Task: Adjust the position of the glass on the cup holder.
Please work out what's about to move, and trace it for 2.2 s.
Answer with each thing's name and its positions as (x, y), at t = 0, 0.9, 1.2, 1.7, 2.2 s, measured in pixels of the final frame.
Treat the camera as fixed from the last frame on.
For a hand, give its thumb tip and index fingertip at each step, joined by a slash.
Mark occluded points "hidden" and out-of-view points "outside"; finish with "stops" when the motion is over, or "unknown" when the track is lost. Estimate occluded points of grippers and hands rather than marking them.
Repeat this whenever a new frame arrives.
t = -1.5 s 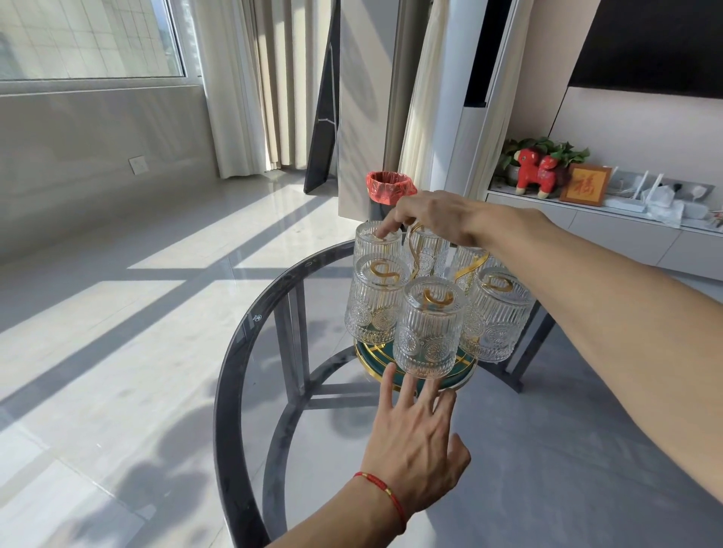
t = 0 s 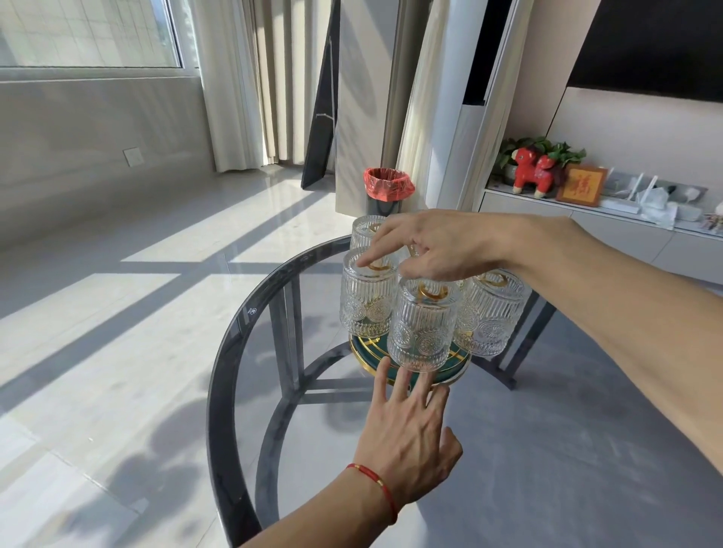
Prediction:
right hand: (397, 272)/(352, 264) (376, 283)/(349, 253) (398, 262)/(385, 239) (427, 329)/(416, 287) (421, 320)/(426, 288)

